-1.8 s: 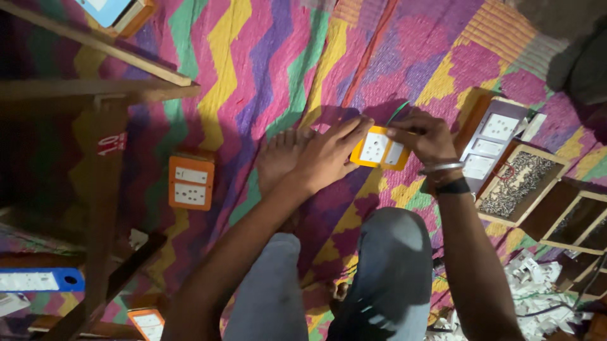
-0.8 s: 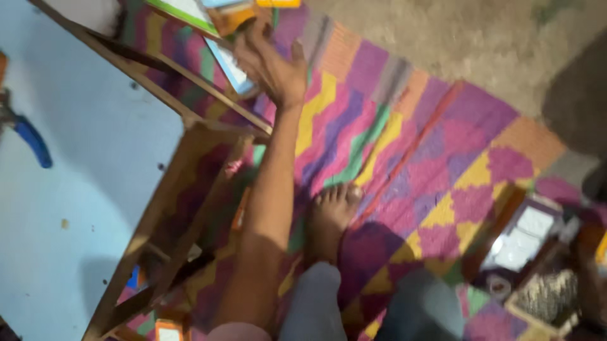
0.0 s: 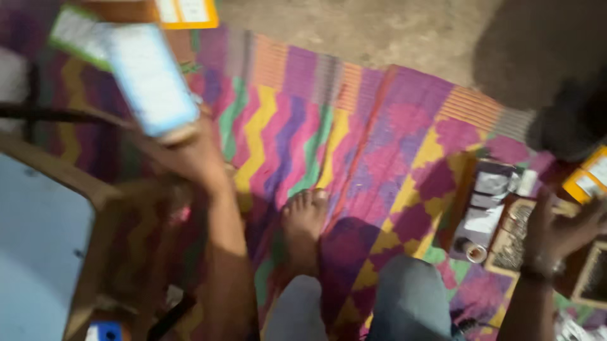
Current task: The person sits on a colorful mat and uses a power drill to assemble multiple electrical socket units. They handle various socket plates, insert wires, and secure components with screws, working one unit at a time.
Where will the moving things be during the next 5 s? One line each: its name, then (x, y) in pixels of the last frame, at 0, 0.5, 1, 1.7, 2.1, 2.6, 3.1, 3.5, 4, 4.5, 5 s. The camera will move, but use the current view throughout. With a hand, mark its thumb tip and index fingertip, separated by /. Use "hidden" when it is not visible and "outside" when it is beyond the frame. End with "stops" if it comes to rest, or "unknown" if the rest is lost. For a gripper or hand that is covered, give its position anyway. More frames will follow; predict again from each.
small yellow socket box: (589, 176) outside stops
long light-blue socket board: (150, 81) (348, 152) (375, 203) (390, 208) (389, 212) (388, 212) (391, 215) (393, 212) (394, 212) (400, 214) (398, 215)
left hand: (187, 107)/(136, 112) (350, 237)/(328, 189) (334, 211)/(335, 158) (341, 224)/(345, 177) (339, 226)/(343, 182) (339, 230)/(342, 184) (340, 229)/(345, 185) (349, 225)/(354, 186) (351, 223)/(354, 188) (354, 224)/(361, 189) (350, 223)/(355, 189)
right hand: (535, 185)/(573, 183) (366, 187)/(370, 149) (401, 236)/(415, 195) (415, 232)/(431, 197) (417, 235)/(434, 197) (415, 237)/(433, 199) (417, 239)/(433, 200) (422, 239)/(442, 203) (514, 248)/(513, 247) (445, 248)/(444, 243) (424, 236)/(427, 237)

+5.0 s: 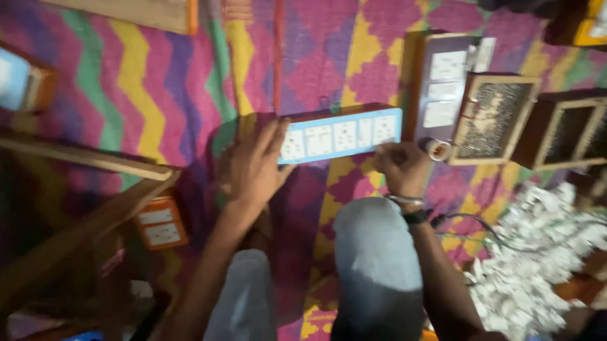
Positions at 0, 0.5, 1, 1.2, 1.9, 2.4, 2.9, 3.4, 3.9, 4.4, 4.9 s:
long light-blue socket board: (340, 135) (341, 133) (340, 130) (337, 133) (335, 138) (341, 134) (340, 130) (338, 132) (339, 126) (342, 130) (345, 120)
left hand: (291, 160)/(282, 120) (296, 156)/(288, 116) (293, 159)/(285, 118) (293, 159)/(285, 119) (296, 157)/(287, 116) (298, 159)/(288, 119) (297, 161)/(286, 118) (300, 159)/(288, 117) (300, 155)/(287, 117) (299, 154)/(289, 115) (310, 150)/(292, 110)
right hand: (377, 147)/(381, 146) (466, 138)/(470, 133) (430, 135)/(428, 129) (392, 116)/(389, 111) (459, 115)/(458, 105) (497, 136)/(495, 133) (317, 119)/(318, 113) (300, 119)/(302, 113) (304, 115)/(310, 108) (325, 108)/(326, 96) (474, 135)/(482, 138)

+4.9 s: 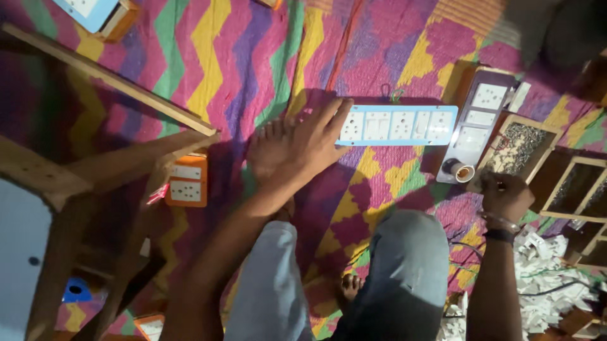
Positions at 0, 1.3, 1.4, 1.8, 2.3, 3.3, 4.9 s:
long light-blue socket board: (396, 125) (403, 122) (404, 122) (402, 121) (401, 121) (434, 131) outside
orange three-module socket box: outside outside outside outside outside outside (369, 108)
left hand: (350, 146)/(350, 102) (352, 144)/(359, 101) (352, 144)/(359, 100) (353, 145)/(358, 100) (348, 142)/(359, 102) (359, 158)/(357, 103) (332, 132)/(336, 116)
right hand: (490, 177)/(496, 181) (368, 151)/(369, 146) (368, 152)/(370, 147) (370, 149)/(369, 145) (367, 147)/(369, 147) (426, 142)/(424, 108) (375, 166)/(422, 110)

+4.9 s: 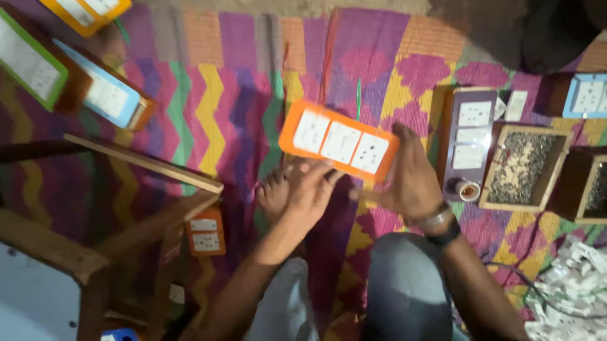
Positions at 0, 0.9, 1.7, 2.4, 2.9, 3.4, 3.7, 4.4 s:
orange three-module socket box: (340, 141) (370, 169) (369, 171) (364, 172) (372, 169) (375, 171) stops
left hand: (323, 164)/(325, 150) (331, 186)/(334, 137) (327, 196)/(329, 146) (329, 192)/(329, 147) (334, 192)/(336, 146) (332, 192)/(335, 147) (333, 191)/(335, 145) (339, 186)/(339, 143)
right hand: (365, 191)/(399, 134) (389, 193)/(409, 154) (392, 195)/(409, 155) (398, 198)/(413, 166) (518, 187)/(515, 183) (403, 199)/(400, 194) (395, 196)/(394, 193) (395, 195)/(398, 198)

